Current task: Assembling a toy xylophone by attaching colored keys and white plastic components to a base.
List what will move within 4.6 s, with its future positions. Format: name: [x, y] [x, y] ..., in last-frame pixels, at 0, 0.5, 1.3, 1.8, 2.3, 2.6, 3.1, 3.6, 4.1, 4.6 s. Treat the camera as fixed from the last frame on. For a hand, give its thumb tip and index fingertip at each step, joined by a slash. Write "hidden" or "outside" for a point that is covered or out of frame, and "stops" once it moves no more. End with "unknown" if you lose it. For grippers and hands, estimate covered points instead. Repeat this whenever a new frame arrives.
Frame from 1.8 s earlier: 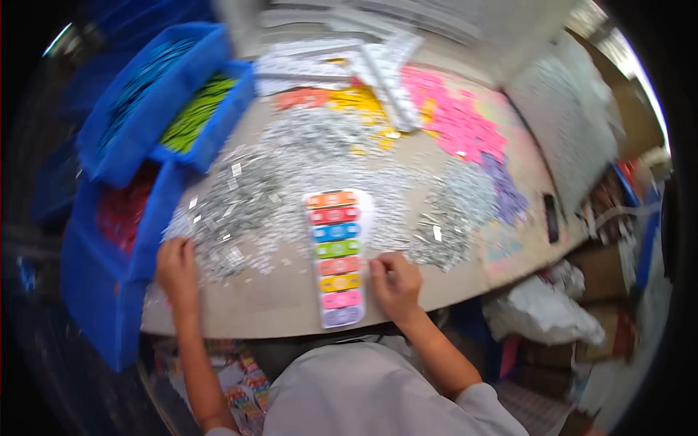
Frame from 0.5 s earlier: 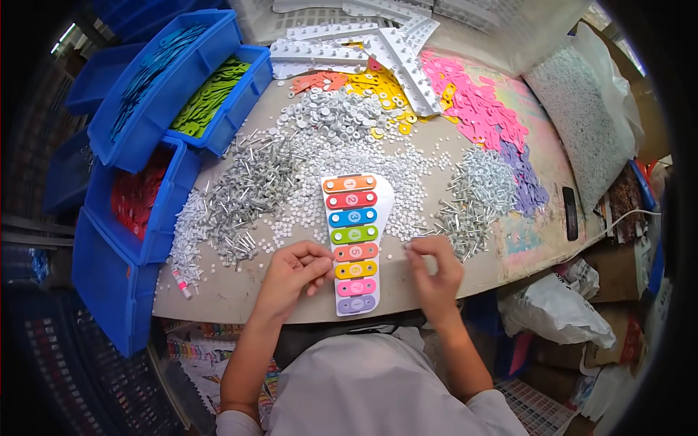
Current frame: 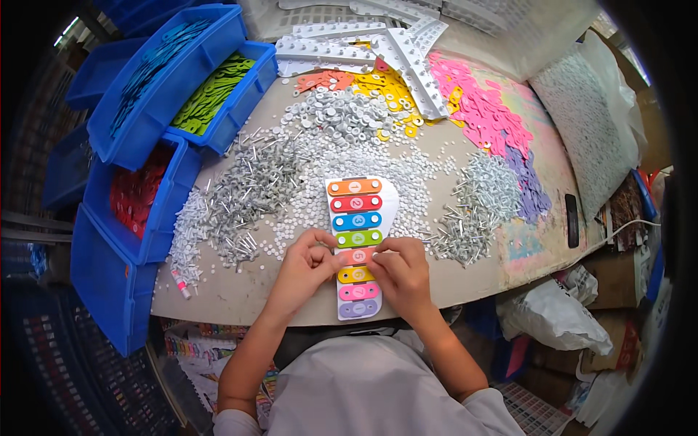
left hand: [345, 256]/[344, 247] [359, 254]/[346, 234] [222, 229]/[222, 226] [193, 228]/[190, 224] [267, 277]/[263, 274] [327, 289]/[331, 283] [340, 276]/[342, 264] [347, 277]/[333, 247] [356, 273]/[343, 244] [238, 238]/[235, 228]
right hand: [373, 260]/[378, 259] [374, 253]/[381, 269] [402, 252]/[399, 263] [498, 225]/[499, 225] [521, 217]/[521, 222] [498, 236]/[500, 235] [384, 278]/[385, 270] [374, 272]/[388, 275] [375, 268]/[375, 262] [408, 262]/[407, 263]

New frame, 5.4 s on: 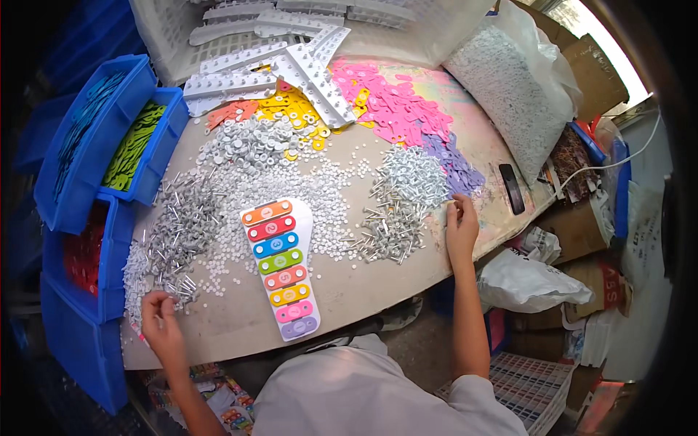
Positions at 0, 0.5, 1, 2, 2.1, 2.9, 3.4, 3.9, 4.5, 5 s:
left hand: [168, 299]/[168, 296] [275, 319]/[277, 311] [288, 320]/[291, 314] [297, 310]/[287, 278] [298, 310]/[288, 277] [157, 298]/[153, 292] [146, 304]/[144, 302] [237, 317]/[235, 312] [293, 337]/[292, 331] [303, 328]/[278, 297]
right hand: [453, 205]/[455, 201] [430, 224]/[430, 227] [322, 308]/[326, 310] [311, 307]/[315, 311] [311, 307]/[315, 310] [337, 278]/[337, 279] [446, 206]/[448, 203] [451, 199]/[452, 195] [326, 325]/[327, 320] [325, 320]/[334, 312]

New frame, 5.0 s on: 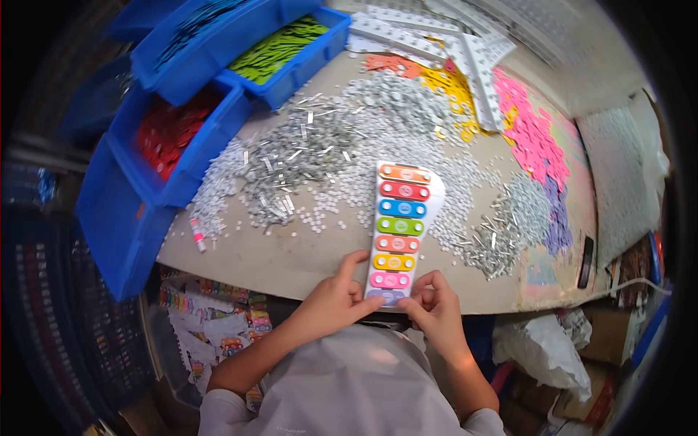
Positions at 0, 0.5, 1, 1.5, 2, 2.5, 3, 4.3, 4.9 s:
toy xylophone with colored keys: [399, 233] [404, 229] [293, 235] [212, 340] hidden hidden hidden hidden hidden
white plastic xylophone base: [480, 83] [480, 83] [480, 83] [480, 83] [480, 83] [480, 83] [474, 71] [397, 230] [411, 238]
left hand: [377, 298]/[364, 258] [390, 291]/[380, 249] [347, 321]/[308, 256] [232, 338]/[232, 340] [199, 357]/[195, 362] [299, 284]/[294, 280] [344, 268]/[347, 259] [374, 263]/[363, 212] [311, 192]/[318, 185]
right hand: [401, 300]/[412, 296] [405, 288]/[407, 287] [364, 328]/[379, 319] [392, 229]/[392, 229] [376, 239]/[379, 238] [368, 253]/[369, 252] [479, 107]/[492, 94] [459, 245]/[465, 240] [464, 235]/[466, 231]

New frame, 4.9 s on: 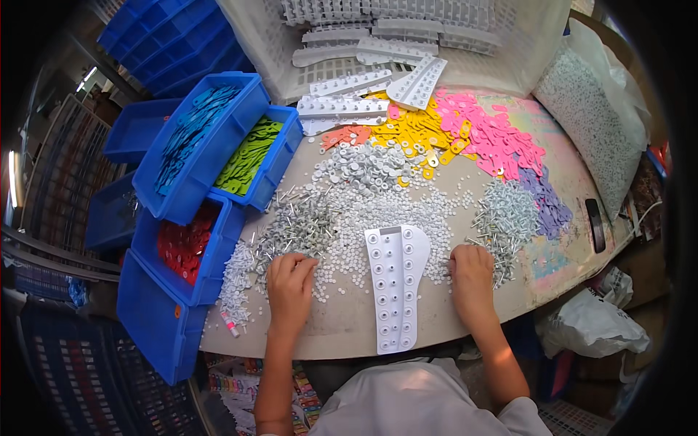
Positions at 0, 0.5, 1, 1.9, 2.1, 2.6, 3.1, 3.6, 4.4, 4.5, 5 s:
left hand: [310, 271]/[314, 264] [312, 264]/[312, 255] [370, 256]/[366, 248] [303, 262]/[299, 258] [304, 266]/[303, 262] [305, 267]/[302, 263] [327, 287]/[320, 281] [389, 284]/[384, 277] [301, 277]/[296, 275] [295, 280]/[290, 277] [292, 282]/[285, 280]
right hand: [455, 262]/[455, 258] [396, 241]/[393, 230] [424, 235]/[423, 215] [468, 244]/[469, 235] [451, 249]/[450, 240] [412, 272]/[411, 267] [404, 267]/[399, 261] [425, 269]/[422, 256] [463, 267]/[464, 264] [463, 267]/[464, 264] [407, 297]/[402, 287]

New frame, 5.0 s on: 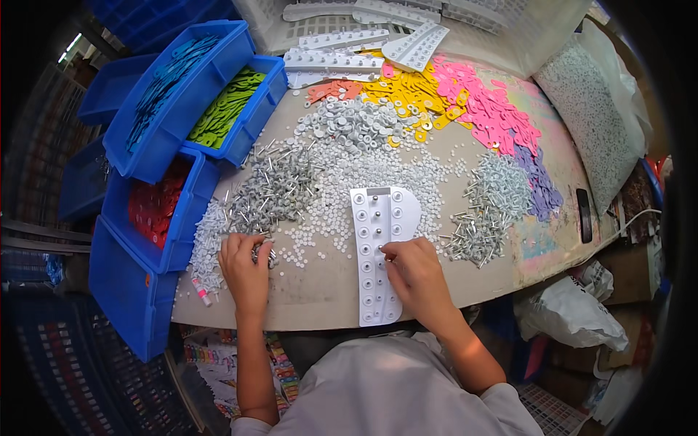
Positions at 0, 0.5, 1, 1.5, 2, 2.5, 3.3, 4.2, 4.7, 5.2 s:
left hand: [267, 245]/[260, 243] [331, 262]/[326, 260] [376, 278]/[377, 273] [280, 264]/[277, 260] [269, 270]/[265, 266] [272, 268]/[269, 262] [376, 314]/[376, 307] [349, 153]/[348, 150] [371, 151]/[368, 147] [359, 168]/[357, 164]
right hand: [392, 265]/[387, 254] [437, 243]/[439, 230] [452, 237]/[454, 230] [411, 276]/[412, 264] [387, 298]/[384, 288] [394, 291]/[396, 271] [403, 275]/[397, 260] [402, 164]/[401, 154] [389, 153]/[391, 147] [402, 161]/[407, 157]

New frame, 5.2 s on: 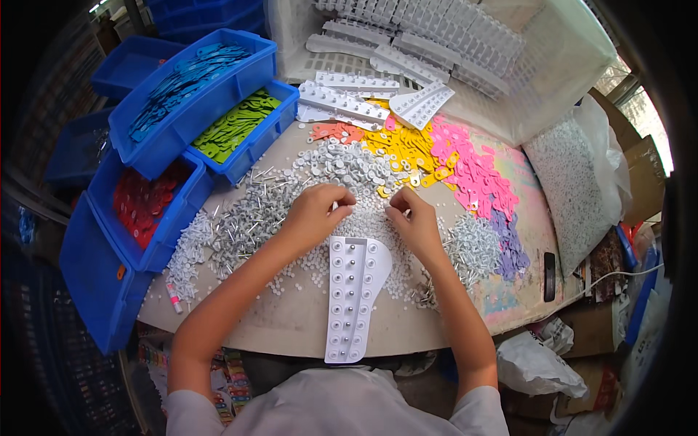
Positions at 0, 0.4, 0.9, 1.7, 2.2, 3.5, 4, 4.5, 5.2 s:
left hand: [349, 212]/[348, 207] [338, 247]/[337, 242] [339, 249]/[334, 245] [336, 217]/[333, 210] [345, 193]/[343, 188] [328, 239]/[328, 236] [338, 261]/[336, 258] [335, 257]/[334, 250] [323, 209]/[322, 206]
right hand: [388, 211]/[394, 208] [377, 251]/[379, 246] [376, 249]/[379, 244] [382, 270]/[379, 263] [385, 261]/[381, 254] [372, 267]/[374, 260] [373, 268]/[374, 259] [374, 261]/[375, 257] [365, 198]/[360, 192]

